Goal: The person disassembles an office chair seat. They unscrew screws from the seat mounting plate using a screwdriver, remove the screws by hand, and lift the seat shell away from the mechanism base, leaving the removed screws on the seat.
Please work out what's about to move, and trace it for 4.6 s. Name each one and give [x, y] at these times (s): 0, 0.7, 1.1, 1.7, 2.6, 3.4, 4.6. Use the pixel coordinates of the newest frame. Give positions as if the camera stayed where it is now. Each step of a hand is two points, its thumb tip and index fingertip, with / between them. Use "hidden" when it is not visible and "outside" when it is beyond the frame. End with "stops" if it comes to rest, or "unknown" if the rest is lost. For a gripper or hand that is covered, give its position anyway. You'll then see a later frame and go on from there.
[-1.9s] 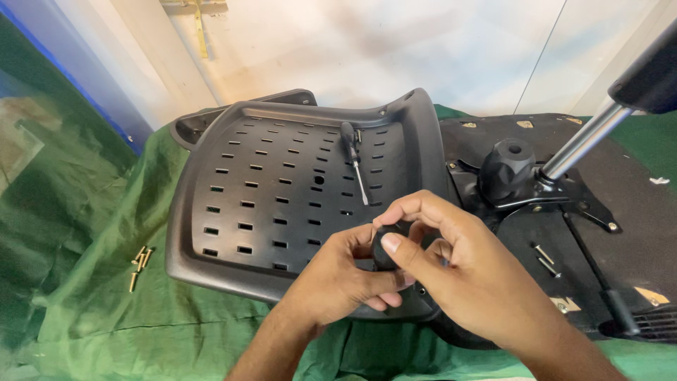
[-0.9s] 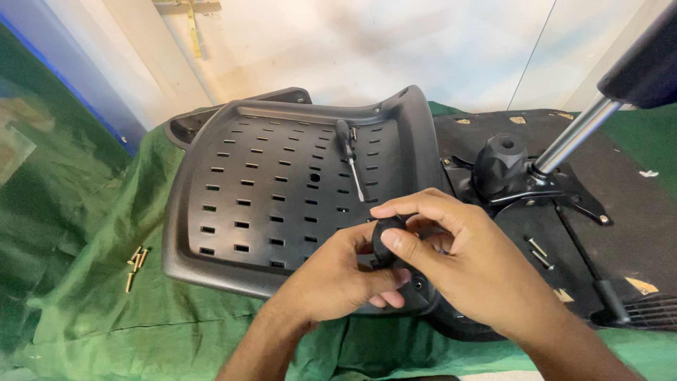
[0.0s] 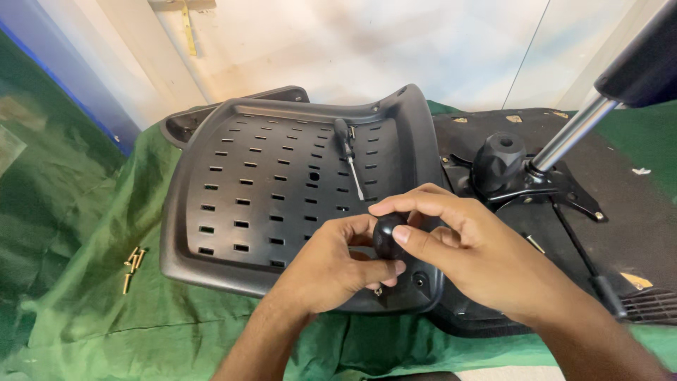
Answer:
black round-handled screwdriver: [388, 239] [390, 240] [390, 238] [393, 239] [379, 241] [380, 244] [372, 236]
left hand: [402, 270]/[396, 252] [406, 271]/[389, 252] [394, 274]/[401, 251] [396, 273]/[399, 246] [392, 272]/[376, 254] [402, 270]/[383, 255] [393, 261]/[390, 240]
right hand: [405, 238]/[386, 221] [411, 236]/[390, 216] [406, 234]/[388, 206] [407, 239]/[385, 214] [392, 231]/[368, 207] [377, 240]/[355, 221] [377, 232]/[367, 215]

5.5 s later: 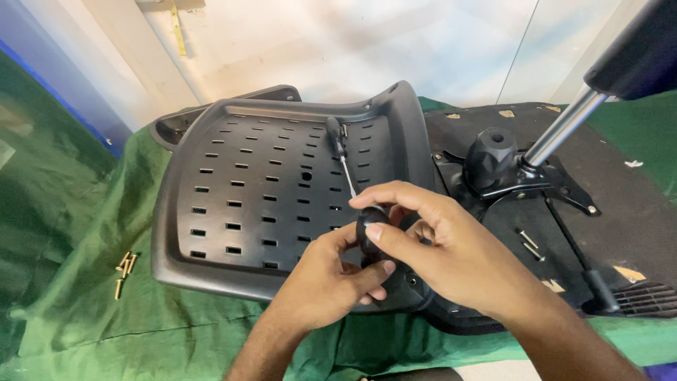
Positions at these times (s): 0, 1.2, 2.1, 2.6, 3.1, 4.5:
right hand: [374, 235]/[356, 210] [365, 245]/[356, 216] [372, 240]/[354, 217] [368, 242]/[352, 208] [358, 239]/[348, 218] [366, 236]/[359, 211]

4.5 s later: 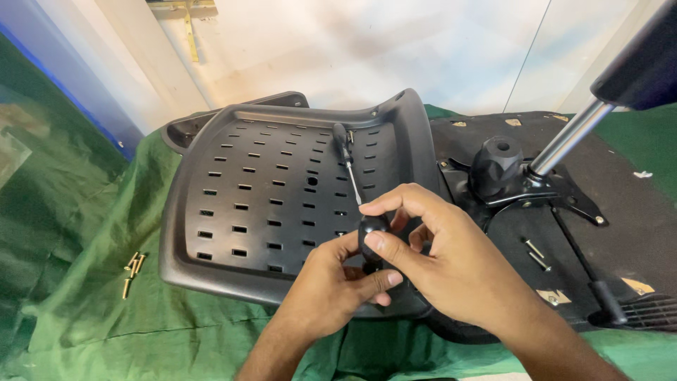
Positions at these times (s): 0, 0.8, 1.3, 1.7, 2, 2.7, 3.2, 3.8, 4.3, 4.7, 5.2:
left hand: [397, 275]/[399, 246] [396, 268]/[396, 249] [397, 269]/[382, 255] [388, 272]/[389, 257] [391, 270]/[385, 257] [392, 273]/[389, 261] [387, 271]/[386, 266] [391, 273]/[384, 255] [390, 272]/[389, 266] [394, 272]/[381, 256] [393, 276]/[388, 261]
right hand: [372, 241]/[366, 216] [379, 236]/[360, 217] [370, 244]/[363, 223] [379, 238]/[359, 211] [370, 252]/[361, 229] [370, 247]/[363, 222] [364, 255]/[347, 225] [371, 252]/[358, 226] [371, 245]/[352, 215] [366, 249]/[351, 231] [372, 243]/[356, 226]

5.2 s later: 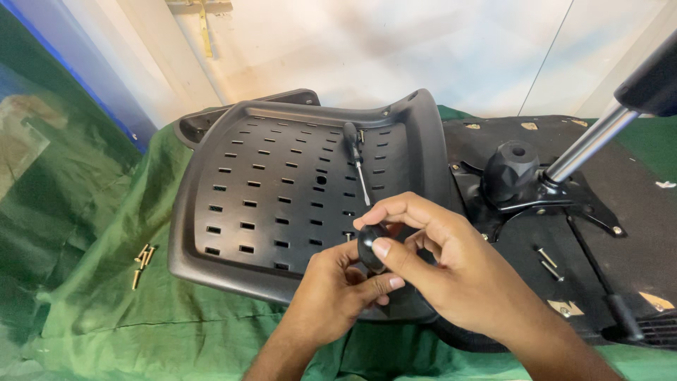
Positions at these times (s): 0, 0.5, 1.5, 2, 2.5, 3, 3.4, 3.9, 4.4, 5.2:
left hand: [399, 280]/[395, 264] [392, 279]/[399, 261] [388, 275]/[387, 245] [390, 275]/[393, 259] [395, 283]/[394, 260] [394, 277]/[388, 258] [390, 273]/[390, 261] stops
right hand: [379, 247]/[364, 230] [381, 249]/[362, 223] [371, 252]/[365, 222] [377, 242]/[361, 209] [372, 256]/[361, 222] [364, 256]/[359, 225] [371, 259]/[355, 227] [373, 241]/[361, 210] [374, 246]/[354, 220] [371, 241]/[354, 218]

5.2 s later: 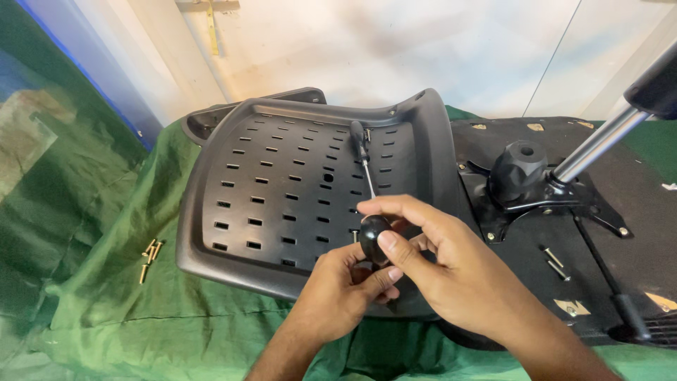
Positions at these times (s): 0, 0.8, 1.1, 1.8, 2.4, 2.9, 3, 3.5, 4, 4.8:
left hand: [398, 271]/[400, 261] [402, 270]/[401, 257] [403, 275]/[400, 259] [406, 278]/[403, 262] [405, 275]/[404, 258] [403, 274]/[401, 259] [405, 274]/[401, 256] [403, 276]/[402, 270] [400, 279]/[400, 274] [396, 285]/[398, 274]
right hand: [379, 238]/[362, 216] [378, 238]/[361, 212] [377, 248]/[378, 221] [384, 247]/[363, 214] [381, 256]/[366, 229] [376, 251]/[368, 228] [382, 252]/[370, 224] [373, 251]/[370, 221] [365, 256]/[347, 225] [363, 258]/[351, 230]

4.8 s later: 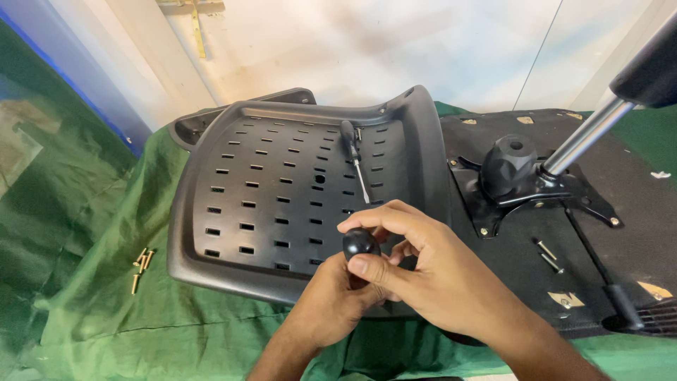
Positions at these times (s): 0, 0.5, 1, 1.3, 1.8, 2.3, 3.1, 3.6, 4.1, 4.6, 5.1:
black round-handled screwdriver: [359, 248] [361, 238] [367, 237] [366, 234] [365, 237] [370, 234] [361, 240] [344, 253] [373, 241] [383, 235] [394, 229]
left hand: [390, 285]/[392, 273] [394, 275]/[397, 273] [392, 280]/[393, 274] [399, 278]/[397, 265] [392, 274]/[395, 259] [390, 273]/[397, 258] [394, 276]/[392, 254] [389, 275]/[375, 275] [385, 305]/[375, 266] [386, 300]/[386, 289] [380, 300]/[379, 290]
right hand: [355, 260]/[342, 232] [356, 246]/[351, 216] [369, 232]/[347, 212] [359, 239]/[368, 218] [371, 228]/[350, 214] [373, 224]/[368, 204] [366, 232]/[362, 209] [331, 294]/[333, 217] [370, 258]/[355, 227] [381, 249]/[366, 219] [389, 241]/[382, 199]

